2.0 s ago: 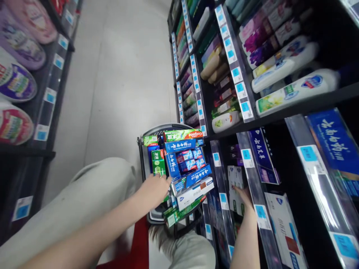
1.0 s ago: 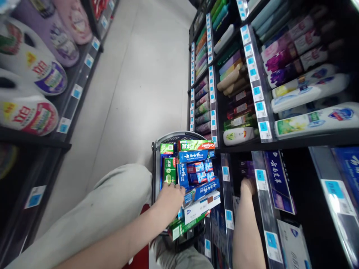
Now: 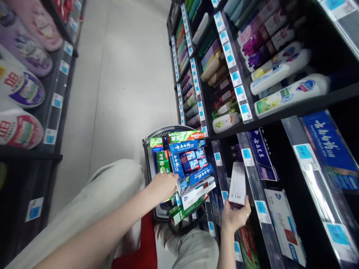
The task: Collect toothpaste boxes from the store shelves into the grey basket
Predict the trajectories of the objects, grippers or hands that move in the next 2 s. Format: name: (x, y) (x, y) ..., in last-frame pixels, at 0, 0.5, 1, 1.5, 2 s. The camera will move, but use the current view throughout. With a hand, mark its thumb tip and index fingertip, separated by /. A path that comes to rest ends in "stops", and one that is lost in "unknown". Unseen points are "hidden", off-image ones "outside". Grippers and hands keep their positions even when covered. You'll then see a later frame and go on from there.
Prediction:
white toothpaste box: (238, 184) (216, 228) (217, 238) (222, 244) (206, 208)
left hand: (175, 186)/(176, 181) (198, 188)/(199, 174) (189, 214)/(201, 187) (189, 214)/(205, 186) (187, 216)/(194, 199)
right hand: (230, 197)/(247, 197) (224, 268)/(236, 243) outside/(234, 249) outside/(244, 268) (226, 218)/(229, 210)

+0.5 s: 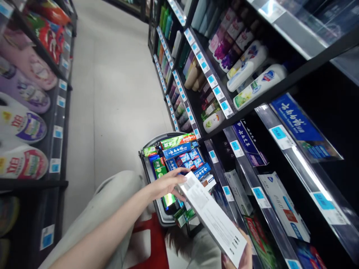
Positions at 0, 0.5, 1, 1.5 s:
white toothpaste box: (212, 217) (210, 224) (215, 227) (204, 202)
left hand: (188, 183)/(191, 171) (179, 204)/(190, 181) (178, 204)/(193, 179) (185, 211)/(191, 195)
right hand: (225, 253)/(235, 229) (226, 254)/(231, 234) (229, 256)/(240, 247) (224, 209)/(229, 201)

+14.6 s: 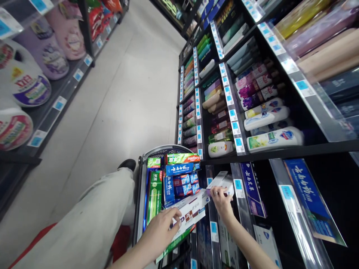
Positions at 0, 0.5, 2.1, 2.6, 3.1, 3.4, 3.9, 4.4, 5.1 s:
white toothpaste box: (217, 182) (216, 193) hidden hidden outside outside outside outside outside
white toothpaste box: (227, 187) (231, 204) hidden outside hidden hidden outside outside outside
left hand: (178, 223)/(181, 220) (184, 232)/(184, 229) unknown
right hand: (220, 193)/(218, 187) (224, 218)/(217, 206) unknown

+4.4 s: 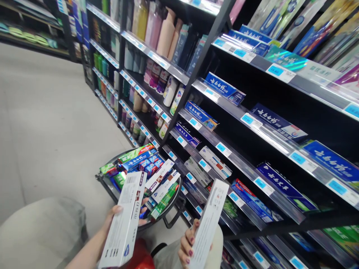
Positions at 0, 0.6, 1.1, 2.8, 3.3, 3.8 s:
white toothpaste box: (124, 219) (119, 218) (118, 214) (157, 213) (176, 210) (177, 205)
white toothpaste box: (209, 223) (181, 199) (172, 182) (167, 183) stops
left hand: (120, 209)/(139, 191) (114, 210)/(142, 194) (111, 206)/(139, 190) (144, 234)/(152, 205) (137, 198)/(146, 197) (153, 243)/(160, 209)
right hand: (210, 241)/(194, 227) (171, 221)/(185, 207) (165, 190)/(176, 190) (140, 240)/(147, 220) (181, 208)/(164, 207) (169, 206)/(174, 210)

